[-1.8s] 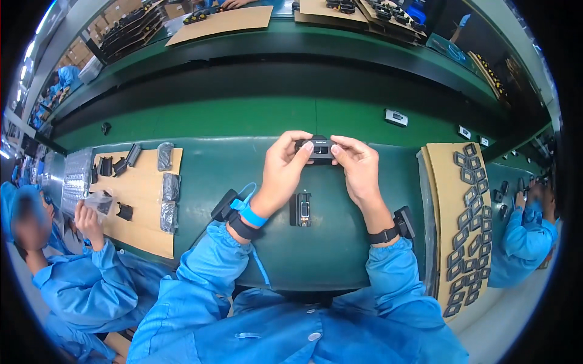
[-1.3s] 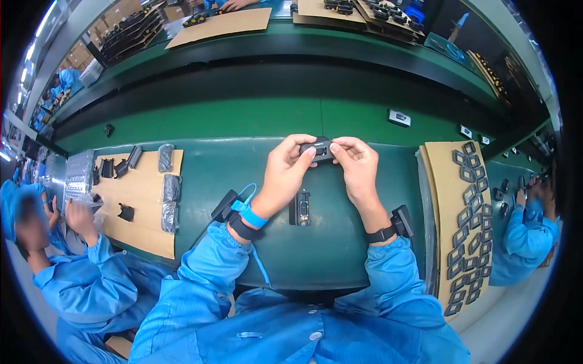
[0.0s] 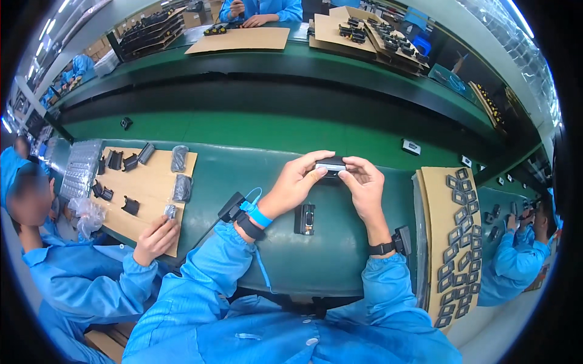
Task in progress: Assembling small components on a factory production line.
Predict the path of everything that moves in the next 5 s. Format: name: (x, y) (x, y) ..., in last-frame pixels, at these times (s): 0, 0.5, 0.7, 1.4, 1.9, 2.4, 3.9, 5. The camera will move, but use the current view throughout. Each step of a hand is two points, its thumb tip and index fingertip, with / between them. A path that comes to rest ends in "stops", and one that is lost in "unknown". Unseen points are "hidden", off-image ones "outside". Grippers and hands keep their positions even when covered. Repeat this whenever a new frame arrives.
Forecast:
black device with gray cover: (331, 167) (334, 166) (335, 166) (362, 141) (400, 151) stops
black plastic device housing: (305, 219) (305, 219) (305, 219) (305, 219) (314, 167) (328, 154) (319, 167) (318, 164)
left hand: (325, 171)/(331, 154) (325, 173)/(333, 159) (325, 173)/(333, 160) (319, 206)/(320, 184) (320, 174)/(319, 155) (321, 166)/(320, 150) (318, 163)/(315, 153) (319, 161)/(313, 152)
right hand: (340, 173)/(344, 159) (339, 177)/(344, 164) (339, 179)/(344, 166) (373, 142)/(378, 135) (331, 169)/(327, 156) (331, 168)/(329, 153) (331, 166)/(329, 156) (433, 242)/(453, 234)

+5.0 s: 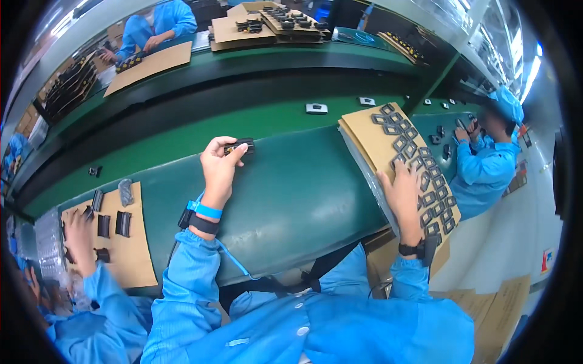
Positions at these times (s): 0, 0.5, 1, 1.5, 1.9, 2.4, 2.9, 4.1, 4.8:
black plastic device housing: (240, 147) (229, 147) (227, 137) (235, 136) (235, 138) (227, 154) (240, 167) (253, 178) (253, 177)
gray cover with window: (399, 164) (326, 155) (237, 139) (238, 139) (237, 141) (232, 151) (236, 157) (247, 166) (249, 163)
left hand: (242, 146)/(234, 140) (244, 144)/(238, 137) (226, 138)/(231, 133) (236, 146)/(234, 135) (233, 145)/(234, 136) (230, 143)/(231, 136) (222, 136)/(223, 133) (221, 133)/(223, 134) (207, 191)/(194, 181)
right hand: (383, 176)/(399, 161) (336, 155)/(335, 148) (254, 139)/(249, 138) (254, 140)/(249, 141) (250, 140)/(247, 136) (247, 144)/(244, 135) (240, 139)/(236, 131) (243, 137)/(239, 127) (247, 118)/(246, 109)

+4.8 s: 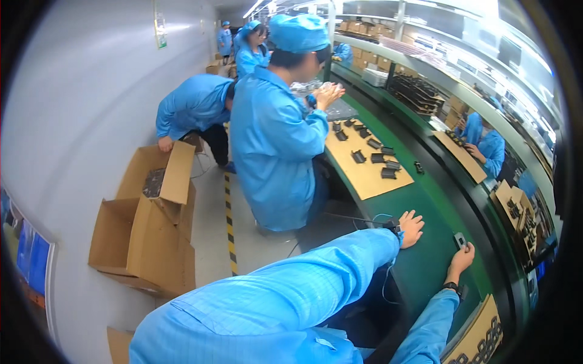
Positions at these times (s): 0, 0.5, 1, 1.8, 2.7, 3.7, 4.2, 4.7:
black plastic device housing: (461, 241) (461, 240) (482, 246) (499, 227) stops
gray cover with window: (461, 241) (461, 240) (482, 246) (499, 227) stops
right hand: (465, 245)/(469, 242) (470, 251)/(474, 247) (485, 259)/(489, 255) (471, 237)/(476, 233) (475, 223)/(473, 221) (445, 293)/(457, 290) (432, 260)/(434, 243) (439, 206)/(448, 197)

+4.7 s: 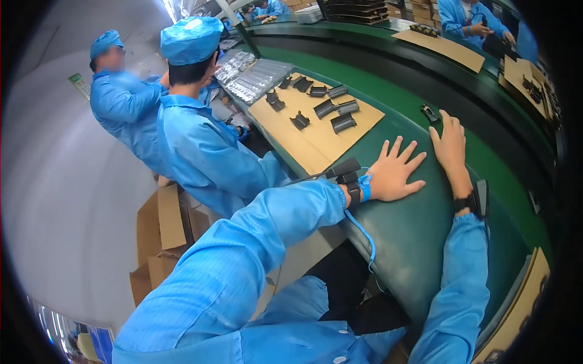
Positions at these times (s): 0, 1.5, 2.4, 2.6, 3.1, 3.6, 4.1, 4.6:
black plastic device housing: (429, 114) (471, 183) (461, 175) (463, 176) (455, 168) (456, 173) (462, 180) (451, 167)
left hand: (421, 185)/(422, 152) (468, 171)/(468, 155) (458, 172)/(461, 162) (459, 173)/(462, 163) (457, 172)/(455, 158) (459, 177)/(457, 163) (469, 185)/(464, 171) (461, 177)/(459, 163)
right hand: (435, 129)/(441, 111) (463, 183)/(474, 169) (471, 177)/(470, 165) (470, 176)/(470, 165) (469, 175)/(468, 166) (544, 226)/(550, 232) (539, 249)/(543, 256) (538, 241)/(542, 238)

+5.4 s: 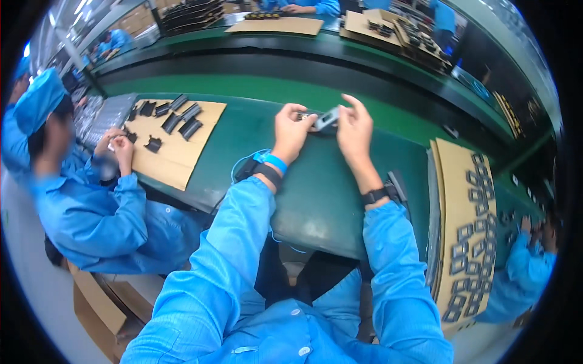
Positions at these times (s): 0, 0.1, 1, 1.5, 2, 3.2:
black plastic device housing: (312, 122) (308, 118) (305, 116) (310, 119) (315, 119) (360, 97)
gray cover with window: (327, 118) (334, 116) (313, 112) (315, 115) (319, 117) (363, 94)
left hand: (312, 115)/(305, 107) (310, 112)/(302, 105) (293, 100)/(301, 105) (304, 107)/(305, 105) (308, 111)/(311, 109) (307, 117)/(310, 117)
right hand: (336, 108)/(337, 97) (347, 108)/(346, 102) (325, 116)/(321, 114) (322, 116)/(320, 114) (324, 116)/(326, 108) (358, 89)/(357, 83)

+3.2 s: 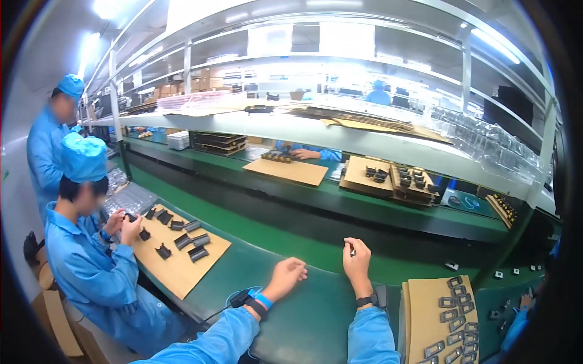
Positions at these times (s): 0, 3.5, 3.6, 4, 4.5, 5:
black plastic device housing: (352, 249) (394, 258) stops
gray cover with window: (352, 249) (394, 258) stops
right hand: (348, 245)/(347, 240) (343, 235)/(342, 236) (339, 236)/(338, 237) (309, 263)/(310, 266) (305, 272)/(305, 274) (306, 272)/(305, 272)

